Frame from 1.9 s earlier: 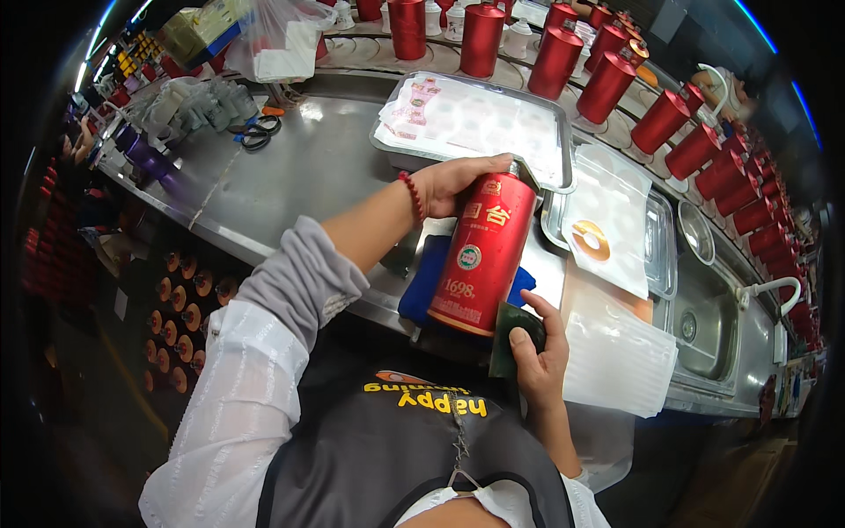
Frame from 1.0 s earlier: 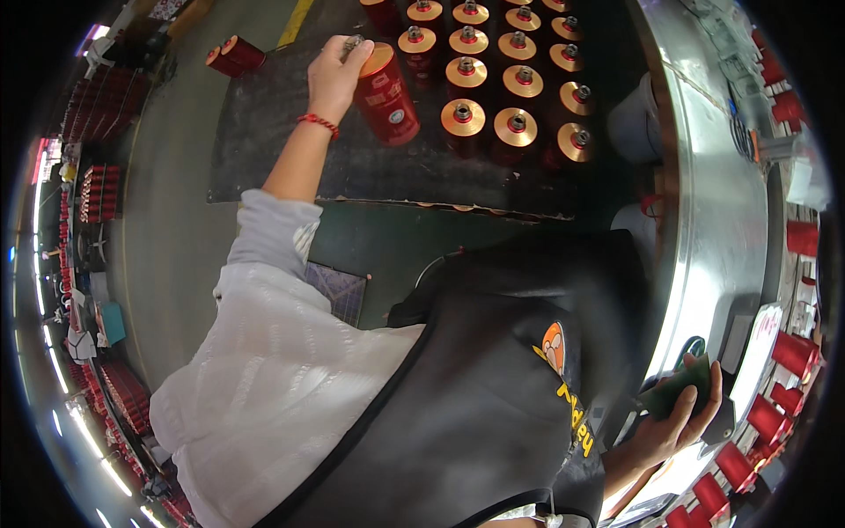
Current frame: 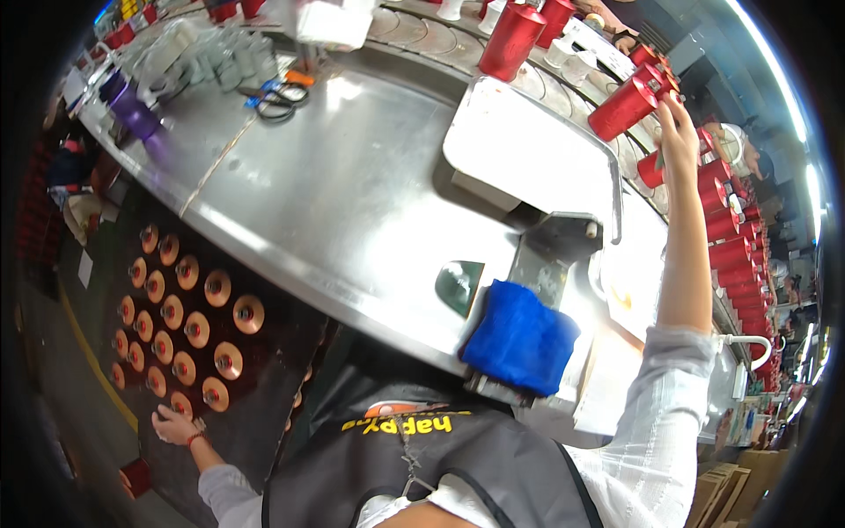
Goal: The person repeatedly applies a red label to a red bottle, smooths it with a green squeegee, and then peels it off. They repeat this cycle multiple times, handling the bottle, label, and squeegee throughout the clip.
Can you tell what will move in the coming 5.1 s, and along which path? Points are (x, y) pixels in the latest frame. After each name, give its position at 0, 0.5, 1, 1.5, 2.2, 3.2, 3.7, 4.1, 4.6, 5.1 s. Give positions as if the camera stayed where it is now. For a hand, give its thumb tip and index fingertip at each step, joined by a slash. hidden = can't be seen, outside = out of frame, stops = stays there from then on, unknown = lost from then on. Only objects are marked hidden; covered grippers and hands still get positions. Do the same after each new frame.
plain red bottle: (626, 106) (559, 66) (602, 183) (428, 247) (398, 267) (431, 251) (464, 264) (485, 272) (477, 268) (473, 271)
green squeegee: hidden hidden hidden hidden hidden hidden (629, 279) (593, 279) hidden hidden
gold ring-shaped label: (615, 288) (615, 288) (615, 288) (615, 288) (615, 288) (665, 249) (618, 227) (575, 192) (507, 288) (493, 276)
left hand: (157, 404)/(153, 412) (349, 308)/(356, 282) (444, 239)/(428, 164) (483, 307)/(397, 225) (450, 329)/(343, 238) (478, 325)/(395, 224) (489, 327)/(428, 246) (505, 340)/(474, 276) (455, 293)/(450, 285) (462, 295)/(446, 249)
right hand: (660, 104)/(662, 97) (578, 25)/(591, 31) (679, 129)/(670, 126) (566, 249)/(560, 218) (649, 247)/(656, 239) (677, 234)/(671, 236) (647, 218)/(630, 219) (626, 203)/(592, 181) (576, 285)/(559, 280) (523, 286)/(528, 240)

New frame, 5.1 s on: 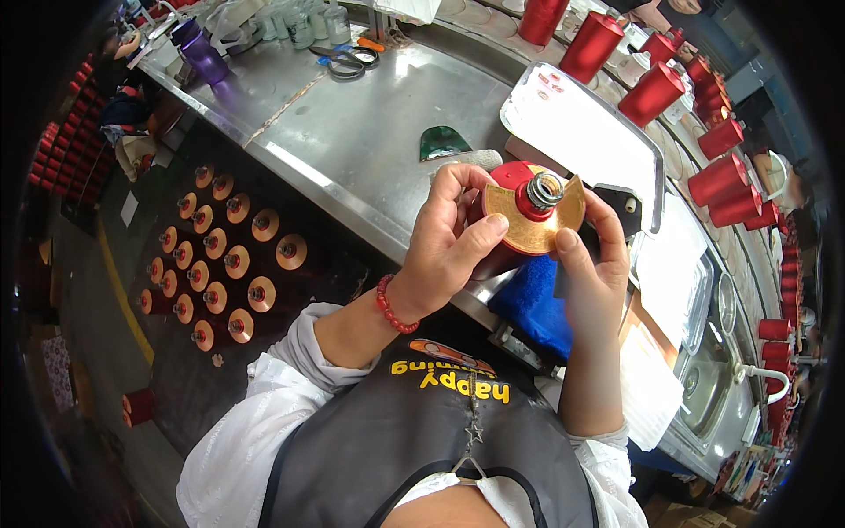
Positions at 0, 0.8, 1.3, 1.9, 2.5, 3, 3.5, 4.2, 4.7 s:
plain red bottle: (515, 222) (515, 205) (503, 191) (503, 191) (505, 177) (502, 176) (503, 178) (500, 165) (504, 170)
gold ring-shaped label: (533, 227) (535, 210) (525, 198) (541, 176) (522, 180) (518, 178) (519, 178) (514, 163) (520, 170)
left hand: (501, 221)/(491, 180) (508, 193)/(505, 177) (434, 189)/(454, 179) (342, 248)/(355, 228) (503, 161)/(493, 121) (493, 152)/(491, 122) (501, 163)/(488, 119) (500, 146)/(488, 110) (504, 146)/(499, 114)
right hand: (560, 228)/(568, 191) (556, 212)/(565, 192) (555, 195)/(559, 176) (566, 180)/(569, 161) (546, 176)/(549, 149) (542, 171)/(545, 151) (536, 166)/(542, 143) (529, 147)/(536, 132) (537, 152)/(541, 137)

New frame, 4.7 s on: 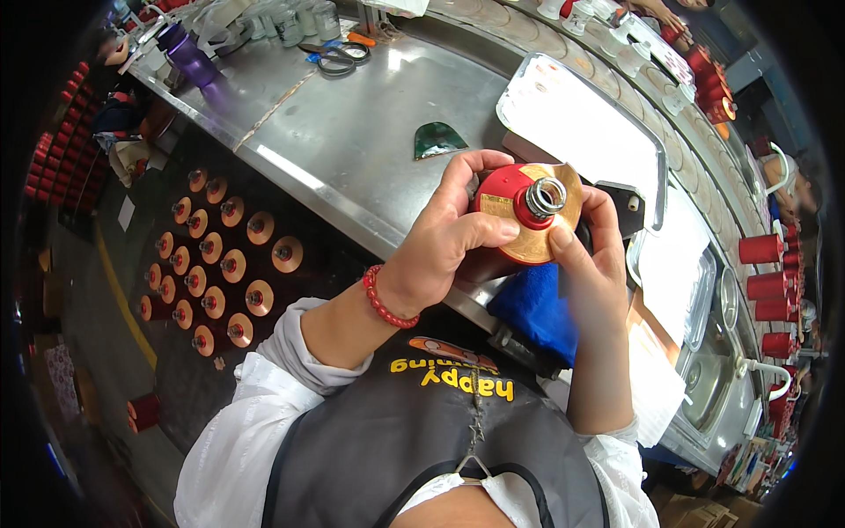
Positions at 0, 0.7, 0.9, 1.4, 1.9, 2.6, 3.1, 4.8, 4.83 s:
plain red bottle: (512, 222) (513, 221) (513, 219) (520, 208) (513, 205) (519, 204) (517, 205) (509, 207) (509, 207)
gold ring-shaped label: (531, 234) (529, 224) (528, 222) (541, 219) (532, 220) (537, 212) (529, 217) (519, 217) (519, 217)
left hand: (512, 225)/(511, 163) (508, 175)/(526, 160) (506, 175)/(529, 158) (513, 253)/(517, 210) (508, 251)/(508, 226) (529, 275)/(536, 244) (515, 234)/(486, 177) (512, 235)/(483, 186) (513, 235)/(483, 186)
right hand: (553, 226)/(560, 192) (550, 225)/(557, 192) (550, 225)/(557, 192) (541, 230)/(562, 191) (546, 228)/(566, 215) (554, 217)/(558, 192) (557, 204)/(564, 211) (547, 209)/(560, 209) (548, 208)/(561, 210)

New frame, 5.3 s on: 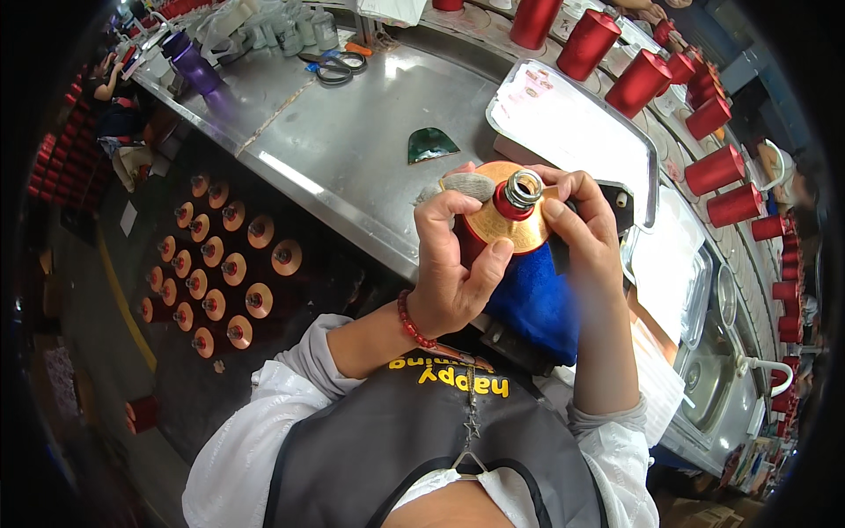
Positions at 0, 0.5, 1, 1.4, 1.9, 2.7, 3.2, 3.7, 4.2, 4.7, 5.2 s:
plain red bottle: (499, 218) (500, 217) (491, 218) (497, 213) (496, 212) (498, 211) (490, 215) (488, 192) (481, 187) (493, 197) (501, 195)
green squeegee: hidden hidden hidden hidden hidden hidden hidden (512, 202) (567, 190) (544, 169) (571, 154)
gold ring-shaped label: (510, 224) (508, 226) (499, 218) (504, 217) (502, 216) (502, 218) (500, 217) (491, 192) (485, 194) (495, 206) (503, 205)
left hand: (499, 245)/(473, 197) (501, 244)/(474, 194) (447, 173)/(480, 162) (493, 219)/(487, 160) (497, 224)/(487, 162) (495, 230)/(482, 160) (485, 192)/(502, 159) (498, 242)/(482, 133) (482, 241)/(463, 132) (489, 232)/(480, 137) (508, 240)/(492, 142)
right hand: (549, 201)/(549, 192) (542, 201)/(529, 166) (522, 241)/(545, 186) (533, 226)/(549, 175) (532, 216)/(534, 170) (526, 219)/(536, 172) (507, 227)/(527, 171) (541, 230)/(535, 212) (557, 174)/(565, 174) (551, 138)/(557, 130) (549, 133)/(559, 125)

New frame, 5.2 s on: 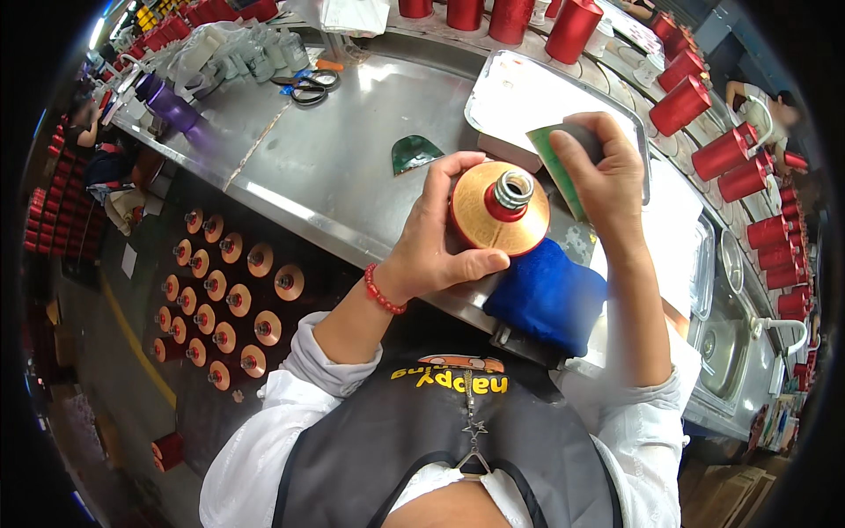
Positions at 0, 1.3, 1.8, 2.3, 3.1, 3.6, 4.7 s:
plain red bottle: (496, 216) (510, 229) (504, 218) (504, 208) (481, 190) (475, 185) (497, 202)
green squeegee: (564, 161) (552, 177) (515, 142) (486, 129) (502, 140) (469, 115) (533, 258)
gold ring-shaped label: (499, 226) (512, 238) (507, 228) (511, 220) (489, 199) (484, 194) (502, 209)
left hand: (508, 264)/(481, 159) (540, 274)/(473, 170) (523, 257)/(491, 171) (505, 246)/(500, 166) (479, 237)/(452, 166) (488, 224)/(463, 147) (500, 254)/(478, 157)
right hand: (539, 142)/(549, 131) (548, 164)/(554, 137) (498, 136)/(488, 108) (478, 137)/(465, 114) (499, 132)/(492, 120) (462, 123)/(460, 105) (553, 241)/(560, 232)

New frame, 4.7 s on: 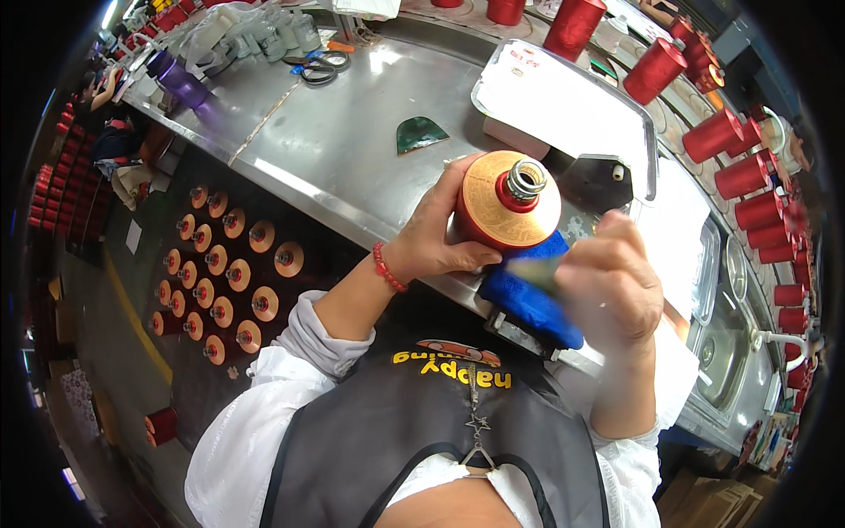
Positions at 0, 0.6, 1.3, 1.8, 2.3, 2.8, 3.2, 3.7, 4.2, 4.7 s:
plain red bottle: (504, 207) (485, 186) (471, 183) (484, 196) (474, 183) (466, 169) (445, 154) (490, 148) (548, 216) (561, 217)
green squeegee: (535, 273) (480, 211) (547, 181) (512, 130) (511, 96) hidden hidden hidden hidden hidden
gold ring-shaped label: (508, 215) (485, 180) (476, 192) (487, 208) (478, 194) (471, 178) (452, 156) (513, 84) hidden hidden
left hand: (502, 263)/(488, 158) (512, 229)/(450, 151) (498, 237)/(439, 151) (492, 254)/(464, 155) (462, 236)/(469, 130) (443, 205)/(433, 134) (426, 195)/(408, 114) (502, 139)/(497, 96) (571, 168)/(555, 173) (558, 191)/(541, 165)
right hand: (558, 257)/(565, 251) (486, 241)/(478, 213) (532, 170)/(543, 167) (495, 125)/(499, 121) (503, 84)/(491, 70) (481, 207)/(505, 153) (455, 196)/(480, 145) (504, 165)/(526, 128) (585, 208)/(576, 199) (618, 123)/(592, 103)

